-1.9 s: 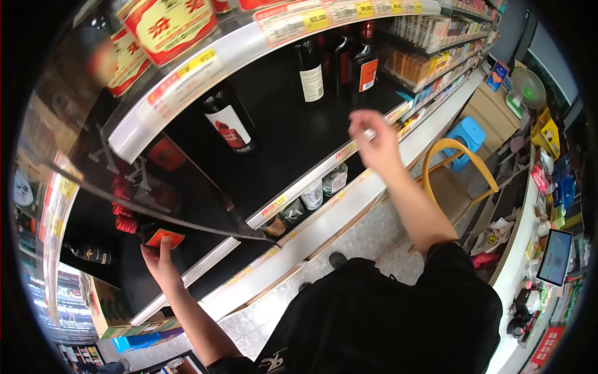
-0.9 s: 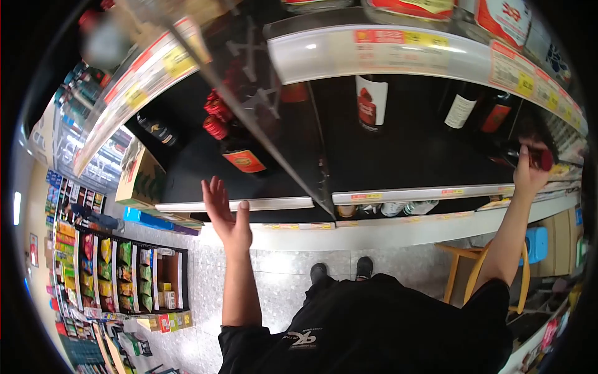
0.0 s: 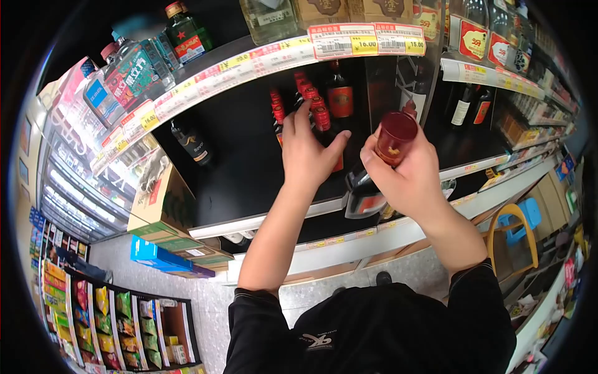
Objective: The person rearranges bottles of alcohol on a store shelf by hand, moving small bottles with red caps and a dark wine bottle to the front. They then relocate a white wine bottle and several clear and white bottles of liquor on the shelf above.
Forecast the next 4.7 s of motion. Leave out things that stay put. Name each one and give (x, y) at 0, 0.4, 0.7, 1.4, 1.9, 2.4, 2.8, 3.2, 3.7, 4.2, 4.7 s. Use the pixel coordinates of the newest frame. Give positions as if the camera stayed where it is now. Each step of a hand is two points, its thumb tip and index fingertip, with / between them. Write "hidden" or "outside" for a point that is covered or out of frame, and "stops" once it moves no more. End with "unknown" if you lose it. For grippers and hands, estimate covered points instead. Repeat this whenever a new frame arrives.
large dark liquor bottle with orange label and maroon cap: (376, 173) (363, 159) (361, 144) (363, 140) (356, 137) (355, 142) (357, 141) (362, 131) (353, 116) (345, 107) (350, 104)
left hand: (344, 135)/(307, 101) (336, 129)/(305, 100) (330, 130)/(301, 100) (327, 130)/(301, 103) (326, 130)/(301, 102) (322, 130)/(299, 103) (323, 131)/(301, 105) (324, 129)/(299, 106) (327, 126)/(301, 104) (331, 125)/(305, 104) (335, 126)/(303, 104)
right hand: (366, 154)/(377, 130) (354, 125)/(365, 106) (349, 115)/(362, 99) (358, 110)/(372, 93) (355, 111)/(372, 90) (341, 111)/(369, 89) (343, 105)/(367, 94) (349, 95)/(371, 88) (342, 80)/(363, 76) (333, 72)/(350, 64) (334, 83)/(357, 71)

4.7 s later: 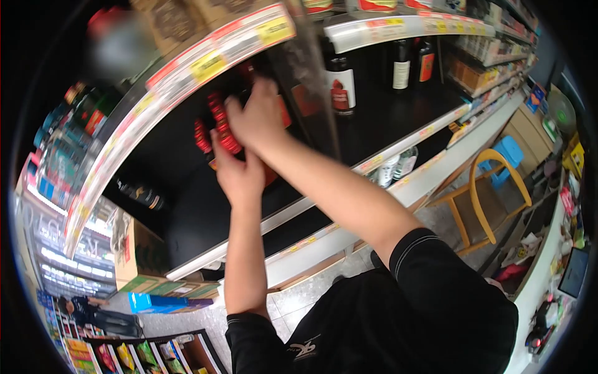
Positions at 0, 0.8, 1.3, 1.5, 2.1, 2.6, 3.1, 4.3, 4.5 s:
large dark liquor bottle with orange label and maroon cap: (425, 62) (426, 62) (430, 66) (435, 68) (445, 136) (307, 165) (282, 148) (261, 97) (271, 111)
left hand: (251, 142)/(214, 130) (240, 148)/(227, 144) (236, 149)/(220, 145) (237, 153)/(210, 148) (326, 240)/(314, 225) (305, 226)/(275, 198) (260, 186)/(219, 167) (260, 176)/(227, 161) (262, 174)/(221, 161)
right hand: (236, 97)/(258, 75) (427, 36)/(433, 29) (432, 43)/(435, 34) (436, 50)/(442, 46) (487, 127)/(486, 86) (282, 169)/(290, 123) (257, 132)/(269, 104) (249, 88)/(261, 66) (249, 118)/(263, 88)

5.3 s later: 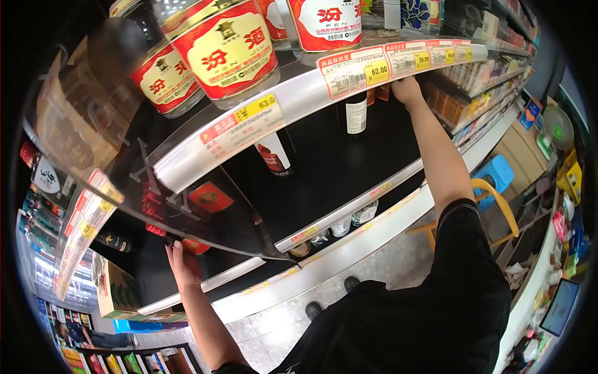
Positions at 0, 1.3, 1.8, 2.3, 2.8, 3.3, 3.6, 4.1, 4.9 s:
small dark liquor bottle with red cap: (385, 93) (180, 344) (140, 257) (156, 240) (156, 236) (155, 236) (156, 236) (140, 249) (140, 249)
small dark liquor bottle with red cap: hidden hidden hidden hidden hidden hidden (438, 98) (229, 338) (144, 278)
left hand: (174, 241)/(174, 228) (227, 324)/(194, 303) (155, 244)/(147, 232) (164, 232)/(156, 219) (165, 232)/(153, 220) (167, 232)/(154, 219) (167, 230)/(156, 221) (158, 245)/(145, 232) (162, 268)/(153, 256)
right hand: (389, 78)/(396, 70) (219, 338)/(196, 329) (268, 314)/(265, 283) (362, 157)/(369, 142) (358, 66)/(352, 63) (380, 71)/(384, 60) (445, 84)/(449, 82) (213, 334)/(209, 306) (142, 277)/(142, 256)

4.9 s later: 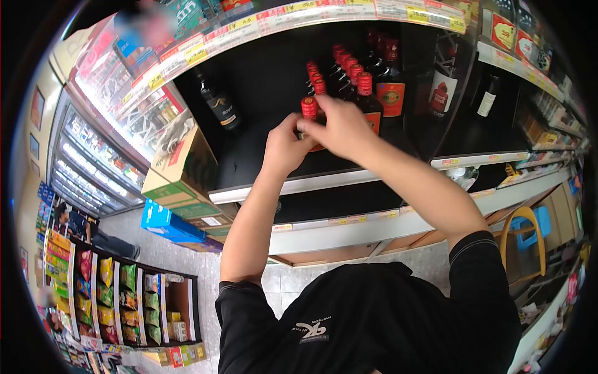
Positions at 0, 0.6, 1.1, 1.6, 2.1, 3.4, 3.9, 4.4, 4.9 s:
small dark liquor bottle with red cap: (312, 126) (321, 119) (326, 115) stops
dark wine bottle with white label: (488, 98) (488, 98) (488, 98) (487, 100) (481, 96) (480, 95) (481, 94) (491, 113) (489, 193)
left hand: (318, 136)/(307, 122) (326, 125)/(315, 110) (323, 123)/(311, 103) (338, 171)/(314, 156) (460, 194)/(462, 177) (463, 189)/(462, 179) (466, 211)/(468, 201) (460, 222)/(460, 211) (475, 239)/(466, 186)
right hand: (303, 127)/(317, 106) (404, 216)/(407, 189) (468, 175)/(472, 162) (475, 96)/(496, 93) (484, 102)/(479, 87) (478, 91)/(483, 83) (476, 91)/(483, 85) (495, 98)/(483, 101) (480, 229)/(470, 188)

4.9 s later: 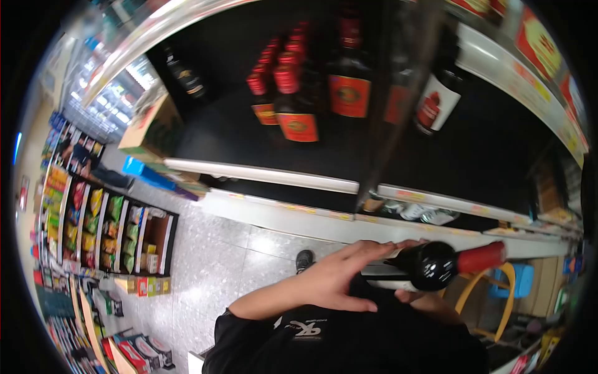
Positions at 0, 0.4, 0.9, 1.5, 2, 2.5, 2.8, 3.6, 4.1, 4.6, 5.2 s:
dark wine bottle with white label: (420, 266) (240, 233) (140, 185) (189, 91) (222, 75) (224, 74) (226, 73) (218, 68) stops
dark wine bottle with red and white label: (437, 98) (437, 98) (437, 98) (437, 98) (437, 98) (436, 102) (438, 103) (412, 256) (208, 190) (180, 119) (195, 88)
left hand: (372, 308)/(391, 244) (263, 275)/(230, 203) (175, 202)/(115, 178) (209, 104)/(180, 77) (226, 56)/(203, 51) (225, 51)/(203, 47) (227, 50)/(205, 45) (195, 163)/(189, 131) (184, 247)/(153, 166) (176, 135)/(149, 111) (185, 86)/(171, 74)
right hand: (397, 295)/(414, 240) (249, 265)/(253, 210) (210, 231)/(205, 191) (402, 254)/(426, 236) (445, 112)/(482, 103) (428, 90)/(466, 86) (434, 89)/(466, 86) (424, 276)/(433, 226) (182, 210)/(168, 159) (173, 142)/(161, 102) (231, 178)/(247, 135)

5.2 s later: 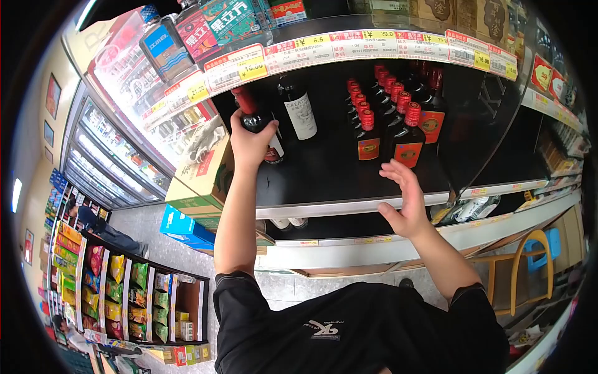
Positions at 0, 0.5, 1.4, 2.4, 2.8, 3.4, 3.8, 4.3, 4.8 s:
dark wine bottle with white label: (297, 108) (297, 108) (300, 112) (312, 112) (313, 108) (315, 101) stops
dark wine bottle with red and white label: (262, 131) (269, 127) (277, 127) (286, 113) (287, 115) (283, 108) stops
left hand: (275, 122)/(246, 110) (276, 104)/(253, 98) (262, 81)/(262, 80) (279, 67)/(277, 57) (278, 67)/(277, 57) (324, 307)/(315, 312) (335, 323)/(328, 331) (356, 338)/(352, 348) (393, 308)/(387, 307)
right hand: (376, 205)/(391, 162) (394, 225)/(401, 195) (275, 69)/(276, 57) (297, 57)/(310, 45) (286, 73)/(298, 61) (413, 301)/(416, 302) (423, 307)/(426, 308) (457, 316)/(459, 317) (451, 318)/(450, 317)

